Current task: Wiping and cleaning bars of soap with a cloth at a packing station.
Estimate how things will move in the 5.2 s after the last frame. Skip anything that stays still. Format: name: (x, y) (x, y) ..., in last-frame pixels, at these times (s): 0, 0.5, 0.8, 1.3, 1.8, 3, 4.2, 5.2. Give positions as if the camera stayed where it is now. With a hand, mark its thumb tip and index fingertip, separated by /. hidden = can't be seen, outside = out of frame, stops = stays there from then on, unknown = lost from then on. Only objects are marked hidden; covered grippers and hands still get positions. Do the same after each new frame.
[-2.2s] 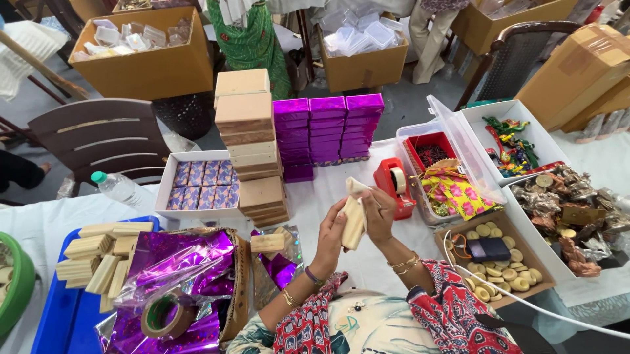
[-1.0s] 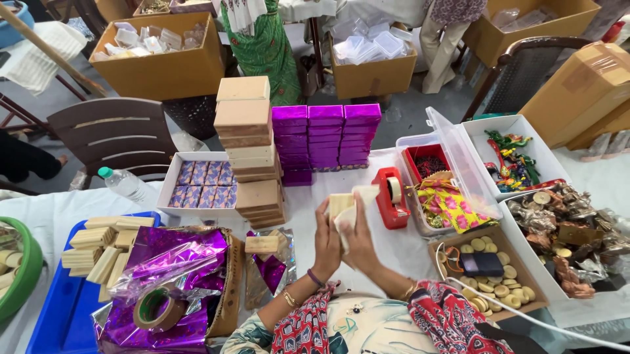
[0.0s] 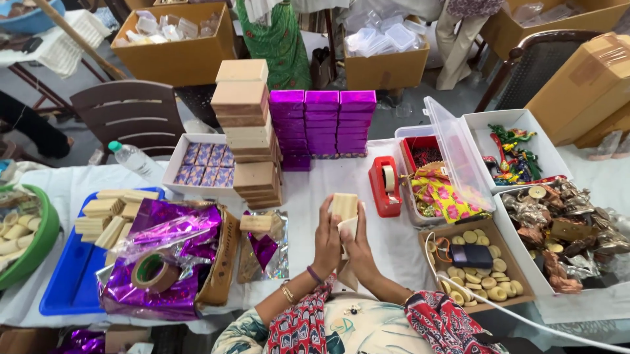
cream soap bar: (344, 210) (348, 219) (358, 230) (346, 218) (349, 223) (326, 211) (327, 213) (344, 234)
white wiping cloth: (348, 234) (354, 237) (364, 196) (351, 182) (352, 183) (337, 197) (333, 203) (346, 189)
left hand: (338, 217)/(335, 197) (343, 224)/(339, 203) (347, 225)/(343, 206) (334, 215)/(329, 198) (336, 219)/(334, 203) (315, 196)/(325, 184) (319, 199)/(327, 185) (333, 211)/(342, 202)
right hand: (350, 225)/(364, 201) (358, 229)/(369, 206) (360, 199)/(366, 180) (345, 189)/(349, 174) (348, 188)/(346, 180) (329, 218)/(328, 193) (325, 218)/(324, 212) (338, 199)/(338, 187)

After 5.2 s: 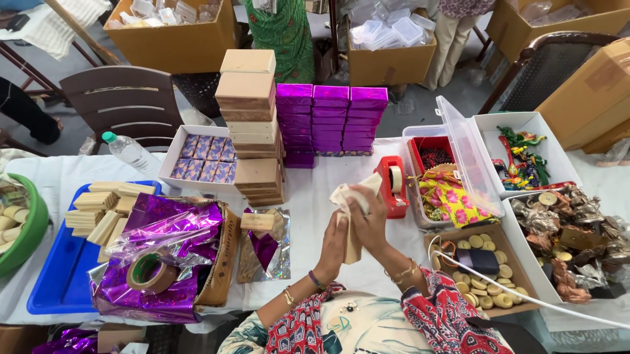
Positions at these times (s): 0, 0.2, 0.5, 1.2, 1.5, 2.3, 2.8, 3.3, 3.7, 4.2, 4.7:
cream soap bar: (351, 241) (338, 218) (349, 233) (344, 230) (349, 221) (355, 217) (357, 215) (346, 215) (346, 215) (356, 208) (354, 208)
white wiping cloth: (355, 195) (358, 213) (364, 199) (352, 211) (356, 201) (336, 224) (338, 225) (359, 194) (362, 193) (335, 221) (337, 216)
left hand: (341, 218)/(350, 208) (346, 215)/(338, 198) (347, 224)/(349, 212) (357, 233)/(350, 218) (361, 230)/(350, 212) (355, 240)/(352, 219) (353, 235)/(350, 221) (351, 227)/(344, 211) stops
right hand: (347, 205)/(346, 193) (353, 224)/(351, 208) (355, 209)/(354, 197) (365, 203)/(357, 205) (372, 204)/(357, 202) (345, 226)/(351, 223) (338, 231)/(333, 217) (352, 207)/(350, 198) (357, 202)/(351, 194) (343, 224)/(337, 211) (342, 221)/(335, 211)

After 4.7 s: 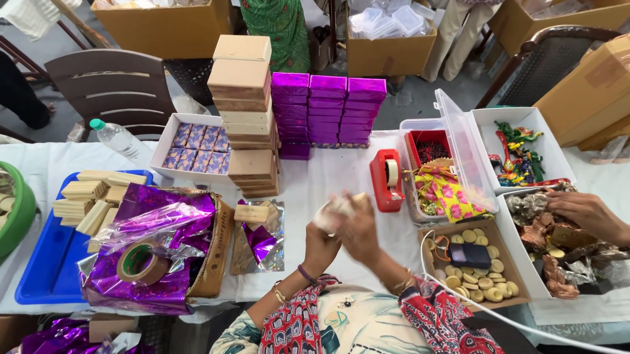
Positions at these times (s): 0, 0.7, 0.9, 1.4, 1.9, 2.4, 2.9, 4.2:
cream soap bar: (349, 206) (351, 208) (339, 220) (335, 223) (347, 211) (344, 221) (340, 224) (344, 234)
white wiping cloth: (332, 213) (319, 224) (353, 197) (343, 200) (323, 224) (360, 195) (352, 193) (347, 204)
left hand: (344, 229)/(340, 205) (340, 231)/(334, 212) (342, 232)/(335, 209) (343, 230)/(335, 212) (342, 233)/(337, 218) (348, 227)/(335, 207) (327, 209)/(330, 196) (332, 215)/(344, 212)
right hand: (337, 219)/(329, 209) (325, 230)/(319, 222) (349, 201)/(343, 194) (341, 208)/(336, 202) (328, 226)/(323, 215) (364, 196)/(360, 192) (346, 204)/(347, 190) (342, 231)/(331, 219)

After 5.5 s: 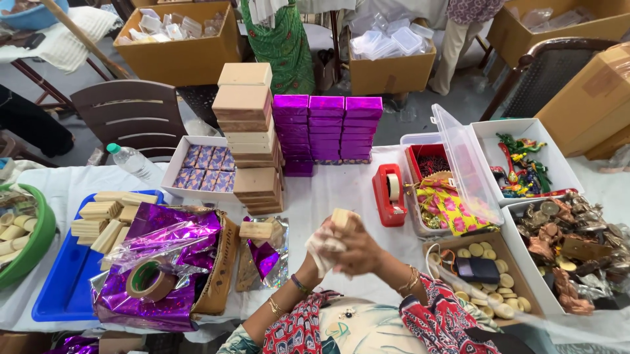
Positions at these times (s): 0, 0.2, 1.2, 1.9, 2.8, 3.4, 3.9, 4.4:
cream soap bar: (341, 222) (339, 245) (324, 211) (339, 233) (345, 238) (341, 235) (331, 216) (336, 216)
white wiping cloth: (323, 247) (336, 214) (335, 224) (337, 212) (341, 212) (343, 213) (335, 227) (328, 238)
left hand: (326, 231)/(338, 228) (327, 229)/(339, 227) (321, 220)/(329, 215) (332, 223)/(338, 212) (336, 224)/(344, 213) (319, 219)/(340, 212) (314, 221)/(336, 214) (318, 220)/(340, 218)
right hand: (331, 268)/(317, 248) (340, 228)/(329, 214) (337, 232)/(347, 203) (345, 232)/(339, 217) (342, 221)/(339, 199) (344, 223)/(339, 204) (340, 230)/(334, 212) (333, 239)/(328, 224)

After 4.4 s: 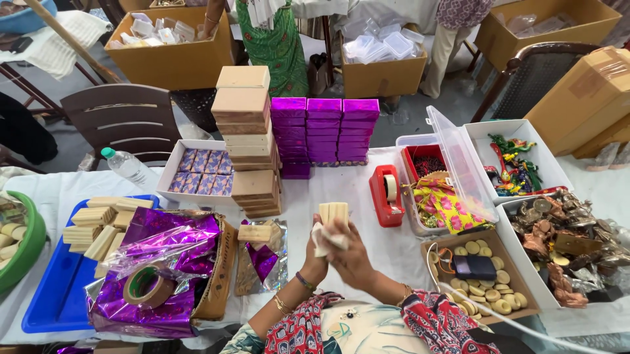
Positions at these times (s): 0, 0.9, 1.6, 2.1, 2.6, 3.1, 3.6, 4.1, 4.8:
cream soap bar: (334, 217) (329, 214) (354, 237) (322, 225) (326, 222) (339, 252) (351, 250) (348, 249) (340, 220)
white wiping cloth: (328, 239) (332, 234) (355, 208) (346, 219) (327, 238) (333, 229) (347, 212) (342, 207) (327, 237)
left hand: (316, 221)/(338, 220) (320, 222)/(337, 217) (347, 234)/(351, 222) (308, 208)/(311, 198) (323, 218)/(328, 212) (326, 225)/(339, 217) (336, 222)/(348, 212) (334, 220)/(346, 210) (330, 215)/(344, 209)
right hand: (333, 240)/(328, 225) (341, 242)/(339, 222) (371, 210)/(351, 207) (343, 226)/(347, 226) (328, 253)/(322, 238) (331, 243)/(321, 233) (338, 225)/(334, 204) (335, 229)/(326, 213) (325, 254)/(315, 237)

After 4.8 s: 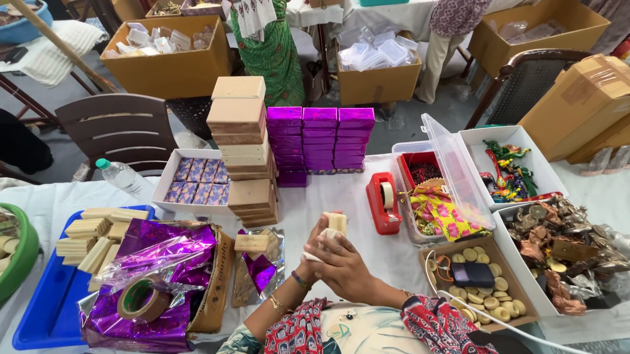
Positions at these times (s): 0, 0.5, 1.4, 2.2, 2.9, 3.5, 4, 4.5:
cream soap bar: (336, 226) (338, 228) (337, 228) (333, 242) (350, 246) (351, 233) (352, 231) (348, 242)
white wiping cloth: (323, 244) (326, 237) (348, 252) (330, 232) (352, 217) (324, 236) (326, 240) (361, 223)
left hand: (325, 221)/(339, 216) (328, 229)/(342, 223) (342, 234)/(332, 220) (349, 253)/(345, 242) (347, 256)/(349, 228) (339, 258)/(338, 246) (343, 259)/(343, 241) (356, 256)/(349, 233)
right hand: (321, 261)/(311, 245) (327, 261)/(313, 249) (358, 226)/(342, 222) (335, 235)/(337, 231) (345, 216)/(347, 217) (324, 235)/(328, 232) (323, 246)/(328, 238) (371, 211)/(365, 221)

